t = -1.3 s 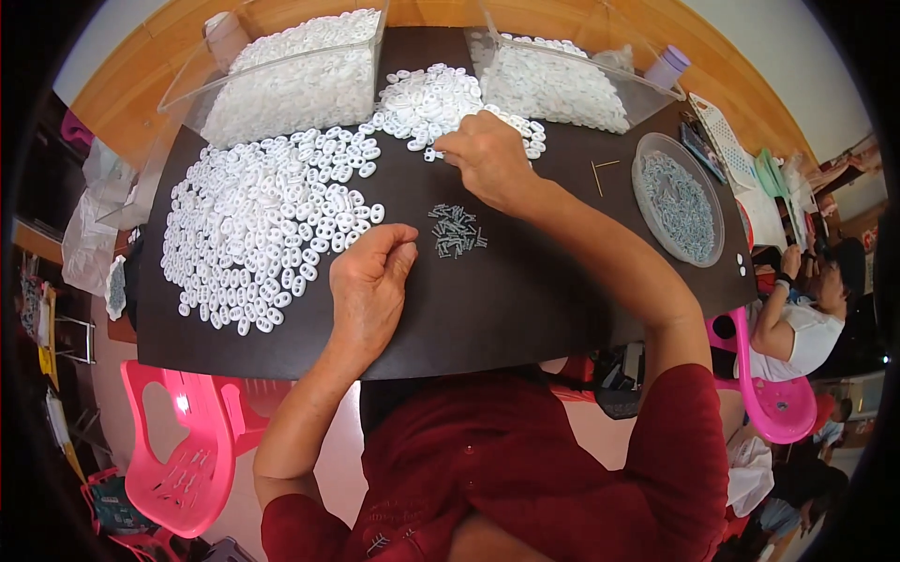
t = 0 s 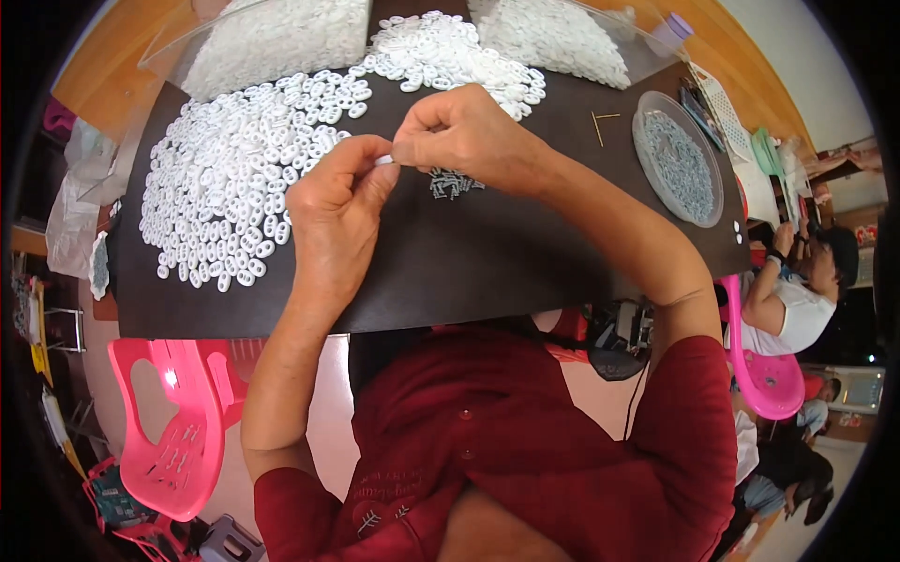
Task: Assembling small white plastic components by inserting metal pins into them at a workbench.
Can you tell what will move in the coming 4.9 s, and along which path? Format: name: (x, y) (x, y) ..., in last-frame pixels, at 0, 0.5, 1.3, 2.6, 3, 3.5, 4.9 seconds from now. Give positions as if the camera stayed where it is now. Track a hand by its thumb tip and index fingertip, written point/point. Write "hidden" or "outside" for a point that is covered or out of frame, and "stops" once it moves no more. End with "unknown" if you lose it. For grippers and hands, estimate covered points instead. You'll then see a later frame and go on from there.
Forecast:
small white plastic insert: (384, 160) (377, 194) (400, 217) hidden (392, 208) (392, 221) (396, 222)
small metal pin: hidden (480, 182) (472, 211) (458, 193) (434, 204) (402, 219) (405, 220)
left hand: (391, 168)/(388, 156) (383, 197)/(379, 195) (404, 218)/(402, 207) (421, 198)/(421, 182) (397, 205)/(403, 193) (390, 215)/(397, 208) (400, 224)/(406, 217)
right hand: (405, 155)/(411, 158) (494, 178)/(488, 171) (483, 208)/(483, 200) (469, 191)/(471, 176) (446, 203)/(442, 183) (421, 215)/(417, 193) (412, 218)/(407, 200)

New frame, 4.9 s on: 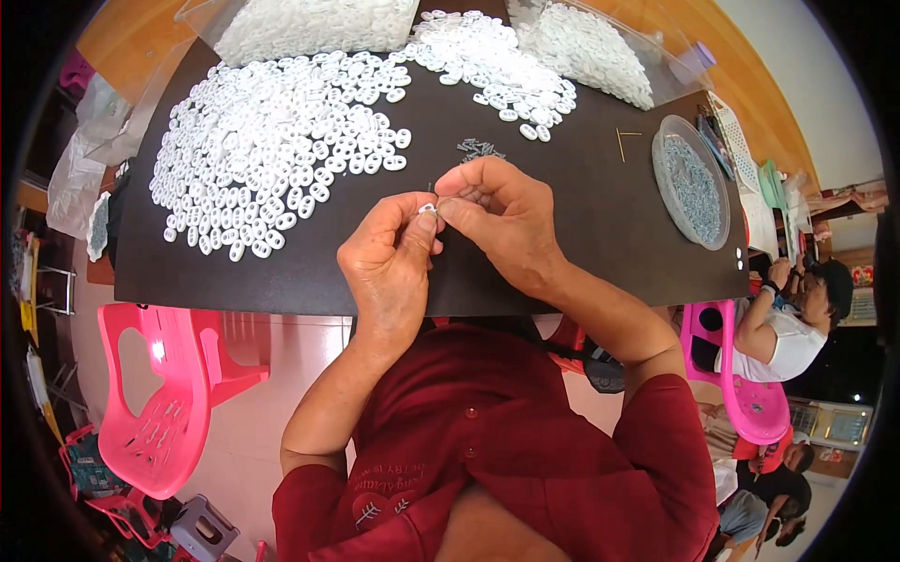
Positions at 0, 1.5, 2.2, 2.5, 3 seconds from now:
small white plastic insert: (427, 209) (433, 203) (448, 206) (436, 205) (426, 208)
small metal pin: (437, 208) (446, 200) (461, 204) (447, 201) (436, 204)
white oval plastic shell: (529, 131) hidden (485, 179) (459, 186) (449, 192)
left hand: (432, 211)/(438, 205) (434, 203)/(439, 194) (449, 210)/(454, 195) (438, 205)/(443, 191) (428, 208)/(434, 196)
right hand: (444, 207)/(441, 189) (527, 147)/(518, 135) (490, 170)/(485, 173) (471, 184)/(459, 179) (457, 192)/(448, 183)

